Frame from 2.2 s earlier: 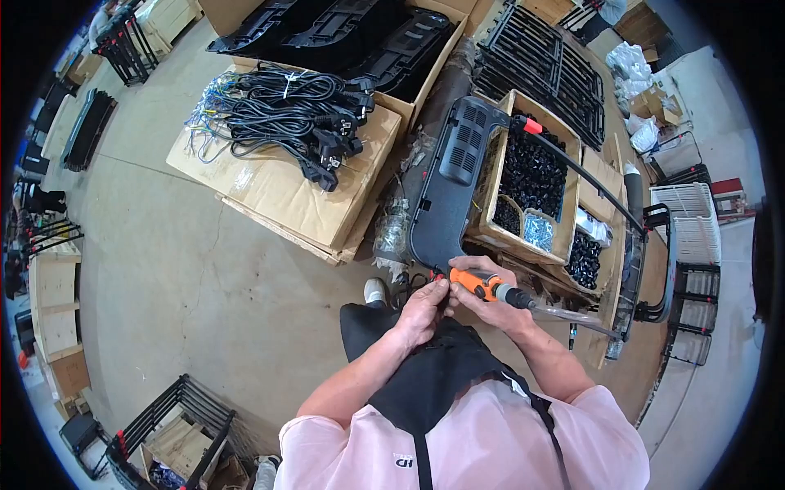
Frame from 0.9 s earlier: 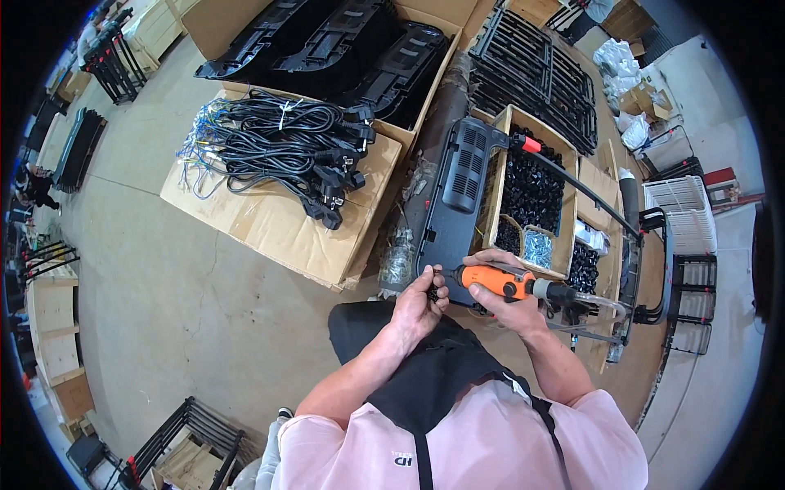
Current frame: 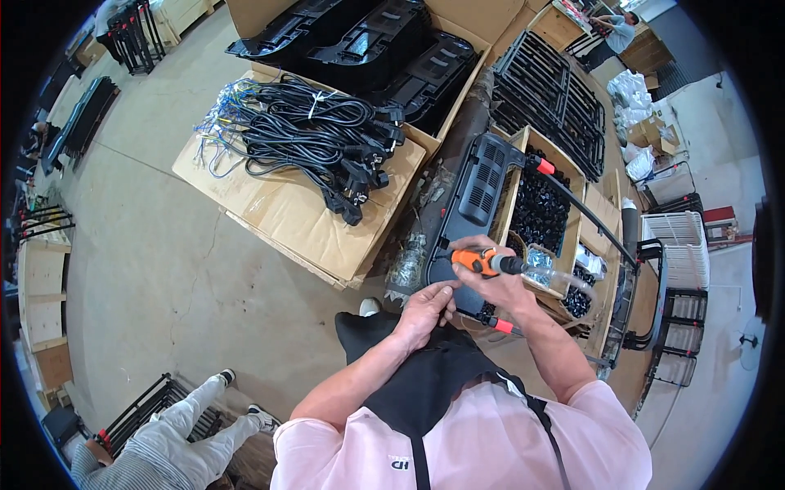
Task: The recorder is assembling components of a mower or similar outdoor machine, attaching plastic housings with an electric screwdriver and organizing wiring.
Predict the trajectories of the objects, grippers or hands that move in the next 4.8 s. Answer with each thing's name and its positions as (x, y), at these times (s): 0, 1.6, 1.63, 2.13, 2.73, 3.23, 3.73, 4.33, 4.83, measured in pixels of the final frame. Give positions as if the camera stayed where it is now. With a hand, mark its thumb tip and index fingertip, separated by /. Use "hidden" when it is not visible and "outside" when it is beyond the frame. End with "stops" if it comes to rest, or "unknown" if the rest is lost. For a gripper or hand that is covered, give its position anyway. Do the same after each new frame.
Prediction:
orange powered screwdriver: (481, 261) (474, 246) (474, 246) (475, 250) (476, 255) (554, 255) (596, 197) (563, 155) (553, 149)
handful of black screws: hidden hidden hidden hidden (433, 302) (468, 257) (530, 224) (523, 224) (515, 205)
left hand: (448, 289)/(459, 292) (436, 281)/(446, 284) (436, 281)/(445, 285) (432, 279)/(442, 288) (429, 277)/(442, 282) (464, 231)/(474, 238) (526, 206)/(535, 211) (523, 209)/(527, 213) (513, 185)/(516, 188)
right hand: (457, 269)/(459, 242) (451, 266)/(443, 248) (451, 266)/(443, 247) (451, 268)/(445, 248) (452, 270)/(449, 245) (530, 257)/(538, 227) (580, 192)/(583, 175) (549, 154)/(551, 141) (541, 155)/(541, 145)

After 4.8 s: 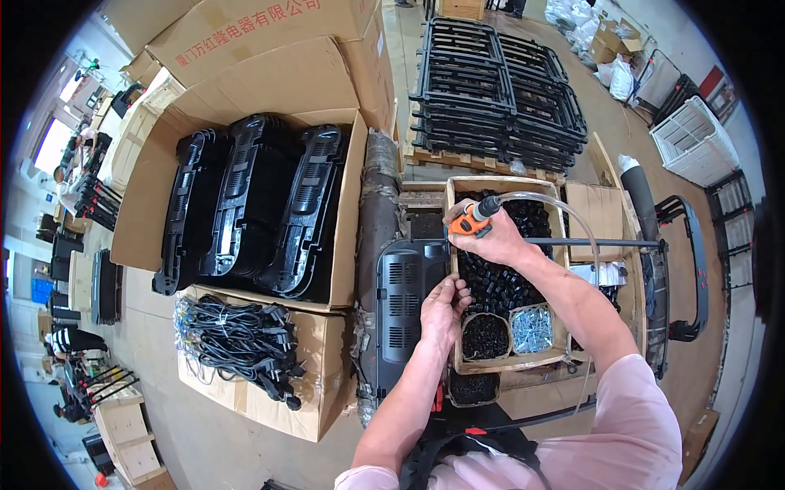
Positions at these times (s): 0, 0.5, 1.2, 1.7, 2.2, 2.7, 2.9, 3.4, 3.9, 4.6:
orange powered screwdriver: (471, 219) (468, 219) (460, 213) (428, 209) (425, 209) (423, 211) (434, 219) (419, 249) (382, 260) (383, 261)
handful of black screws: (460, 299) (448, 277) (439, 260) (448, 289) (439, 288) (429, 287) (421, 283) (410, 285) (443, 325) hidden
left hand: (450, 278)/(458, 276) (434, 255)/(446, 256) (425, 246)/(436, 242) (432, 274)/(450, 269) (428, 275)/(437, 270) (414, 269)/(426, 268) (405, 266)/(416, 262) (391, 271)/(403, 264) (426, 308)/(440, 300) (421, 358)/(431, 353)
right hand: (456, 241)/(454, 224) (451, 238)/(449, 216) (438, 234)/(435, 203) (417, 232)/(412, 210) (415, 233)/(413, 218) (415, 233)/(412, 216) (415, 242)/(412, 210) (406, 267)/(400, 231) (379, 275)/(374, 251) (377, 270)/(375, 240)

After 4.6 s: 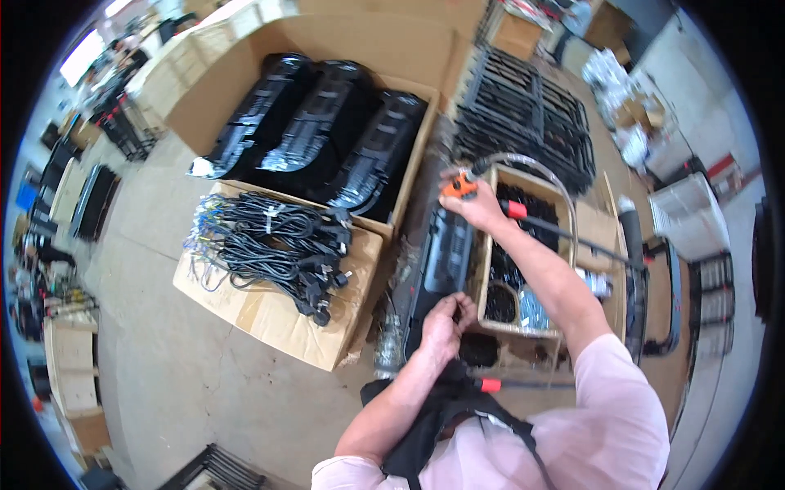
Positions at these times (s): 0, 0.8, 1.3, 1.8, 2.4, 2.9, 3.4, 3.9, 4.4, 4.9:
orange powered screwdriver: (461, 186) (625, 323) (623, 318) (610, 313) (552, 262) stops
small black plastic roller: hidden hidden hidden hidden hidden (511, 278) (503, 304) (509, 318) (475, 320) hidden
left hand: (452, 298)/(461, 296) (481, 335)/(475, 340) (499, 273)/(497, 265) (491, 265)/(486, 262) (497, 268)/(493, 266) (511, 270)/(517, 270) (504, 299)/(508, 297) (502, 313)/(504, 314) (466, 317)/(475, 321) (429, 360)/(440, 356)
right hand: (443, 201)/(444, 179) (604, 320)/(611, 300) (601, 319)/(604, 304) (586, 314)/(588, 301) (531, 268)/(534, 266) (530, 312)/(528, 307) (531, 304)/(531, 300) (520, 314)/(520, 309) (485, 325)/(486, 313) (420, 327)/(418, 314)

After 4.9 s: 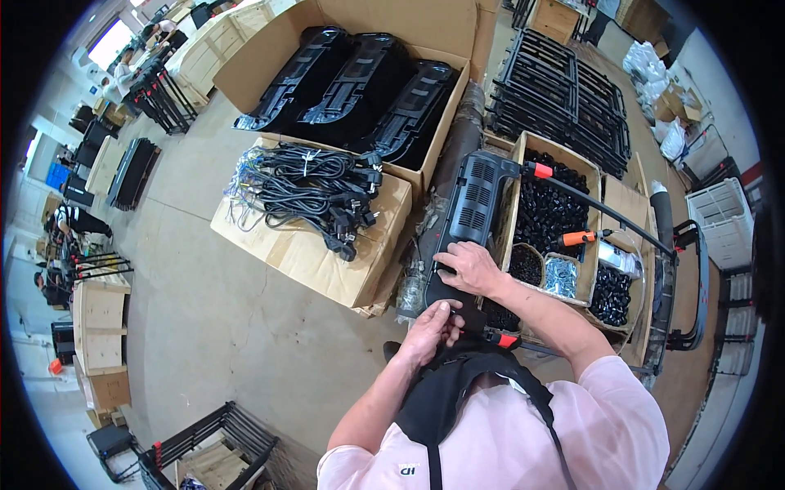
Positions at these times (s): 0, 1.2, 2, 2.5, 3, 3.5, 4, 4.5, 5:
left hand: (449, 307)/(461, 305) (472, 270)/(481, 271) (467, 245)/(481, 249) (474, 265)/(484, 267) (493, 272)/(498, 274) (518, 268)/(523, 271) (512, 253)/(517, 256) (504, 245)/(515, 251) (526, 253)/(533, 256)
right hand: (444, 275)/(442, 261) (485, 261)/(474, 258) (470, 194)/(467, 181) (461, 189)/(453, 177) (508, 221)/(510, 217) (510, 268)/(510, 258) (509, 263)/(507, 260) (522, 262)/(517, 254) (561, 243)/(566, 244)

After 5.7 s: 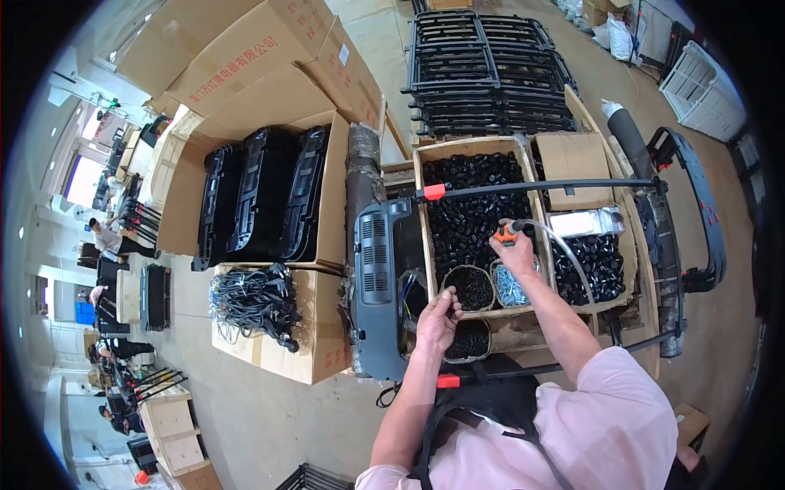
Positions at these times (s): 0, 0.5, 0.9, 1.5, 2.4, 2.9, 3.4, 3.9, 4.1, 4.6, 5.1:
orange powered screwdriver: (508, 233) (453, 261) (413, 260) (384, 245) (342, 217) (344, 214) (363, 250) (359, 252) (362, 244) (353, 238) (344, 240)
handful of black screws: (450, 311) (426, 281) (406, 278) (400, 274) (403, 290) (398, 284) (387, 277) (384, 278) (397, 279) hidden hidden
left hand: (445, 291)/(454, 287) (411, 264)/(421, 261) (391, 263)/(400, 259) (384, 260)/(396, 255) (389, 272)/(401, 267) (382, 267)/(391, 262) (369, 263)/(377, 259) (370, 265)/(376, 258) (381, 267)/(392, 260) (405, 290)/(418, 283) (396, 306)/(405, 301)
right hand: (492, 241)/(503, 228) (442, 268)/(451, 235) (407, 267)/(422, 235) (380, 253)/(391, 222) (345, 232)/(347, 212) (351, 233)/(352, 214) (362, 261)/(369, 231) (359, 262)/(365, 233) (362, 255)/(367, 226) (355, 251)/(357, 227) (351, 255)/(351, 233)

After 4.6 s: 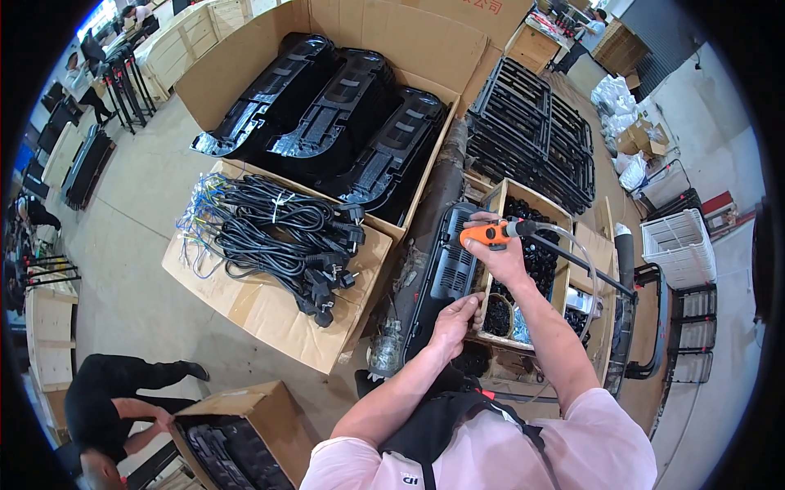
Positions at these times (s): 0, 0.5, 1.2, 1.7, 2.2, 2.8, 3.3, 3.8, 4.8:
orange powered screwdriver: (489, 233) (480, 228) (519, 316) (512, 320) (514, 322) (512, 318) (488, 319) (467, 317) (493, 338)
handful of black screws: hidden hidden (444, 333) (438, 337) (441, 333) (437, 336) (454, 348) (446, 350) (430, 353)
left hand: (474, 299)/(483, 296) (454, 310)/(462, 309) (434, 311)/(446, 310) (425, 314)/(435, 309) (425, 312)/(437, 305) (423, 318)/(432, 309) (442, 333)/(456, 325) (435, 342)/(447, 339) (418, 333)/(430, 331)
right hand: (467, 243)/(474, 220) (462, 245)/(466, 222) (499, 327)/(502, 294) (491, 330)/(495, 297) (493, 331)/(497, 298) (493, 328)/(498, 297) (467, 330)/(474, 298) (445, 331)/(447, 304) (470, 351)/(474, 317)

